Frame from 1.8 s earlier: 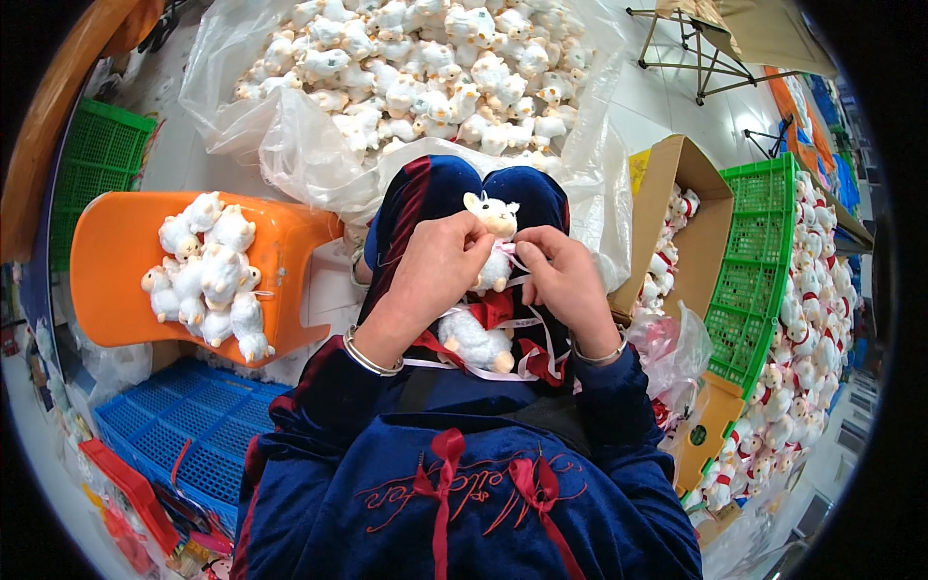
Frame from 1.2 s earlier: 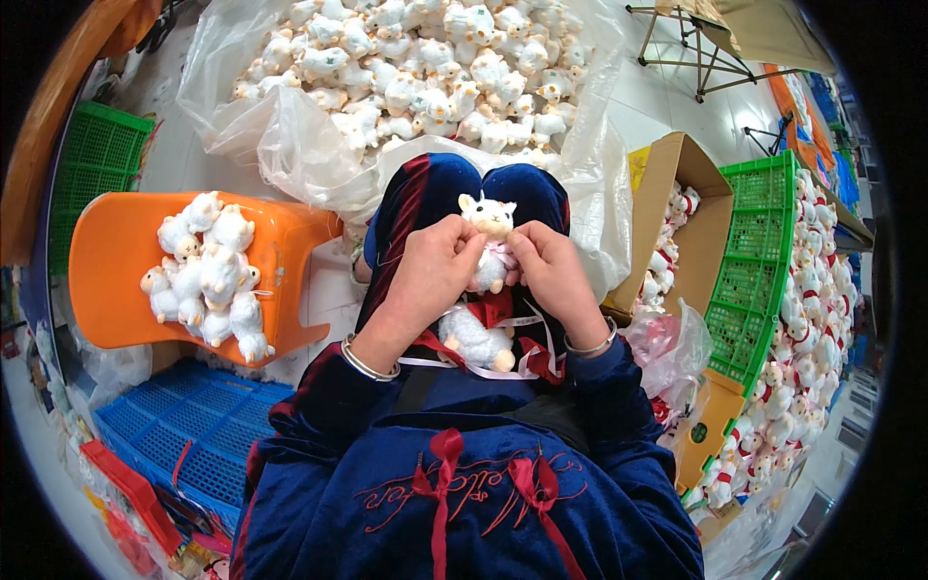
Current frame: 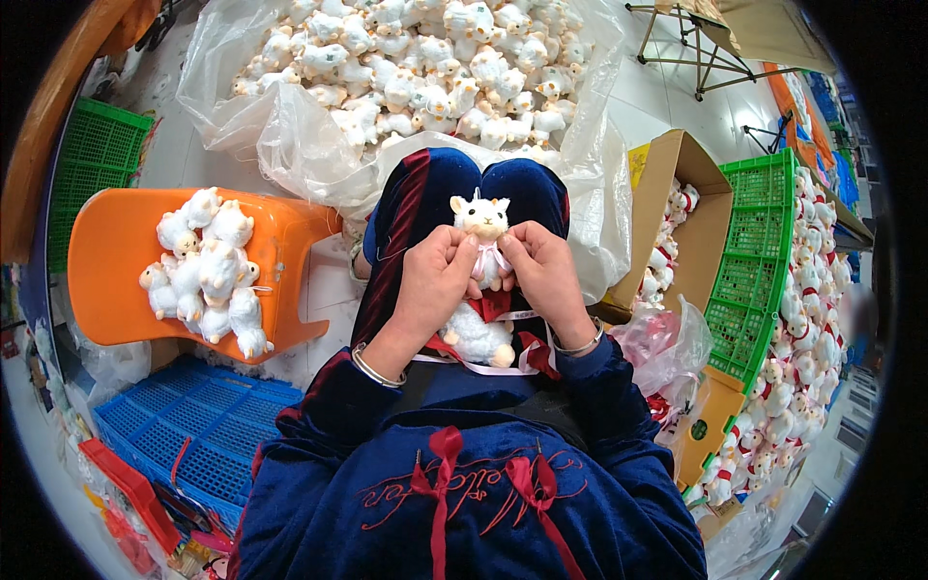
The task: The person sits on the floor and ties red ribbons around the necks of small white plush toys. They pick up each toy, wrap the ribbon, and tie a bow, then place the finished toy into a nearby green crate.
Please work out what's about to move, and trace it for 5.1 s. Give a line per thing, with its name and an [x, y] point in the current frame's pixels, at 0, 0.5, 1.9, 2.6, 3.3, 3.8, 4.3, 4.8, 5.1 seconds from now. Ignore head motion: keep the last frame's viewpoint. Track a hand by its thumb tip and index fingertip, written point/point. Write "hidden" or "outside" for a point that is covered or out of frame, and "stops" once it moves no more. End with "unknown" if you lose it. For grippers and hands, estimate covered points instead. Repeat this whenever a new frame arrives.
white plush toy with red cape and pink bow: [484, 242] [486, 242] [490, 243] [492, 241] [490, 243] [489, 243] [486, 242] [538, 230] [706, 212]
left hand: [476, 239]/[475, 252] [480, 244]/[475, 255] [483, 242]/[480, 252] [484, 242]/[481, 254] [482, 245]/[483, 255] [474, 239]/[482, 255] [480, 245]/[481, 260] [447, 218]/[456, 220] [438, 210]/[450, 212]
right hand: [501, 239]/[498, 249] [500, 241]/[499, 252] [508, 295]/[509, 287] [509, 252]/[511, 260] [509, 241]/[509, 256] [512, 240]/[502, 255] [507, 240]/[499, 256] [599, 231]/[583, 242] [740, 263]/[742, 253]

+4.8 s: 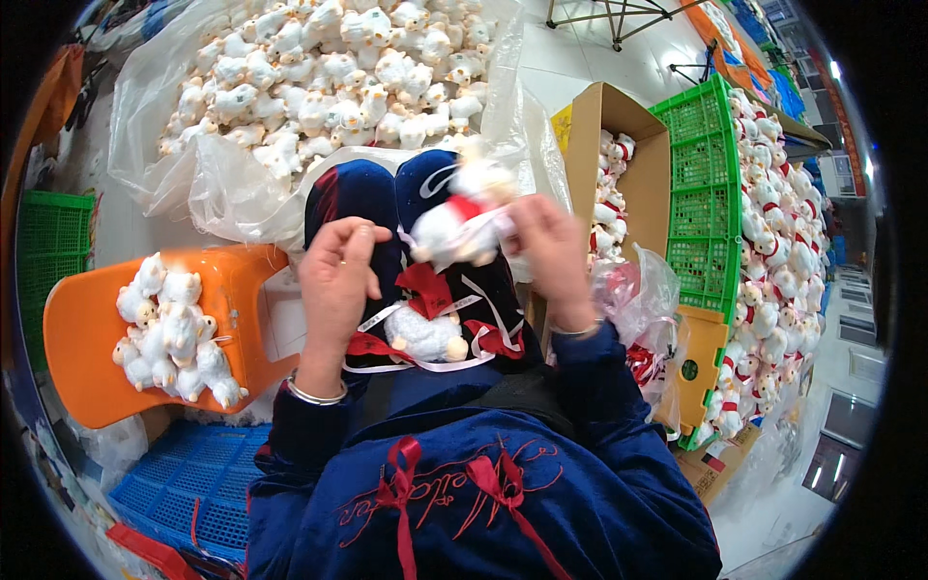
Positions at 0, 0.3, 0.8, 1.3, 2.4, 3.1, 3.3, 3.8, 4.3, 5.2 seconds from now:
white plush toy with red cape and pink bow: [464, 217] [637, 156] hidden hidden hidden hidden hidden hidden hidden hidden
white plush toy: [425, 333] [425, 333] [425, 333] [416, 330] [337, 269] [320, 260] [307, 272] [379, 296] [368, 305] [414, 178]
red cape with pale ribbon ties: [423, 286] [423, 286] [432, 294] [415, 289] [403, 306] [518, 216] [545, 188] [503, 212] [483, 372] hidden
left hand: [364, 230]/[375, 229] [354, 225]/[368, 223] [431, 287]/[414, 284] [408, 271]/[408, 271] [288, 262]/[368, 233] [269, 263]/[337, 220] [253, 271]/[315, 225] [363, 342]/[352, 228] [364, 339]/[330, 212] [420, 177]/[402, 153]
right hand: [521, 203]/[509, 218] [684, 198]/[684, 187] [457, 308]/[460, 296] [443, 352]/[428, 313] [472, 256]/[473, 247] [526, 190]/[500, 204] [562, 171]/[546, 165] [496, 184]/[488, 154] [436, 293]/[423, 252] [419, 192]/[434, 165]

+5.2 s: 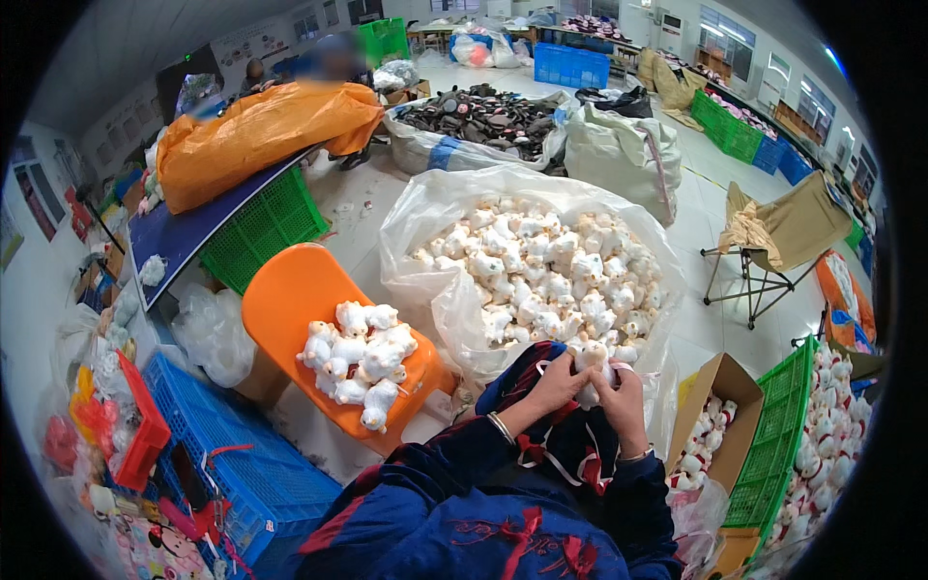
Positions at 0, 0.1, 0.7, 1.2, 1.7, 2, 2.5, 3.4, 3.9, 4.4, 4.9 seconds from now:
white plush toy: [590, 368] [591, 375] [597, 375] [597, 378] [593, 393] [596, 396] [600, 395] [575, 389] [568, 395] stops
red cape with pale ribbon ties: hidden hidden hidden hidden [565, 391] [564, 395] [565, 399] [596, 398] [595, 399] [572, 400] [558, 381]
left hand: [594, 369]/[586, 355] [589, 369]/[585, 359] [577, 385]/[582, 379] [581, 387]/[580, 380] [565, 387]/[566, 398] [566, 377]/[568, 398] [577, 384]/[578, 392] [582, 394]/[576, 392] [574, 394]/[562, 397] [569, 395]/[541, 397] [558, 392]/[552, 394]
right hand: [590, 375]/[602, 368] [584, 383]/[600, 368] [599, 384]/[606, 364] [598, 391]/[611, 372] [602, 395]/[603, 374] [610, 397]/[604, 375] [620, 394]/[606, 369] [576, 401]/[591, 374] [602, 394]/[601, 396] [583, 390]/[586, 388] [574, 388]/[580, 385]

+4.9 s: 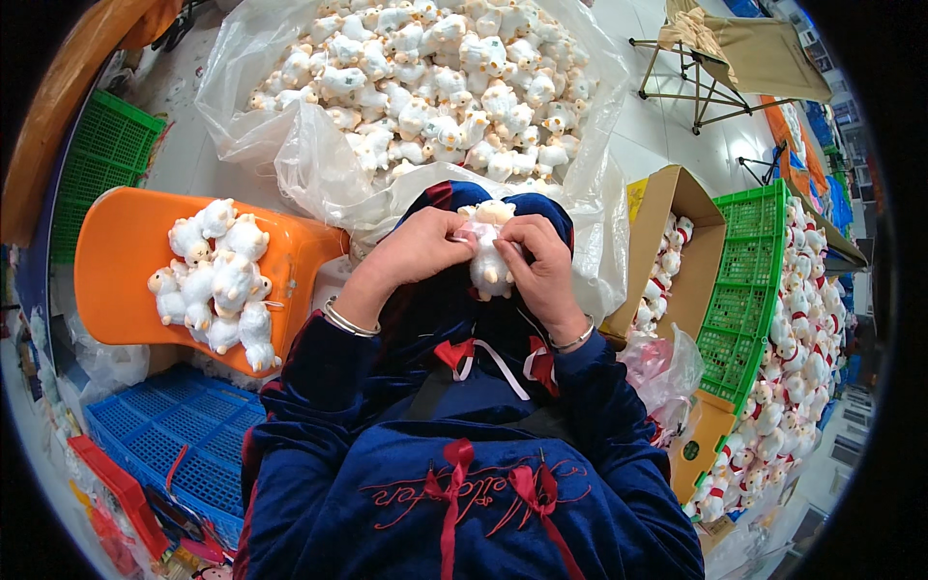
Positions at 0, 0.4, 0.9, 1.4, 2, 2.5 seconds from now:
red cape with pale ribbon ties: [471, 235] [488, 243] [480, 226] [502, 240] [500, 214] [509, 217]
left hand: [475, 251]/[467, 251] [496, 240]/[492, 233] [500, 234]/[500, 226] [492, 230]/[495, 232] [505, 218]/[503, 226] [523, 216]/[519, 214]
right hand: [498, 245]/[506, 240] [501, 245]/[505, 239] [492, 222]/[493, 220] [498, 265]/[516, 226] [507, 241]/[509, 231] [488, 241]/[491, 235]

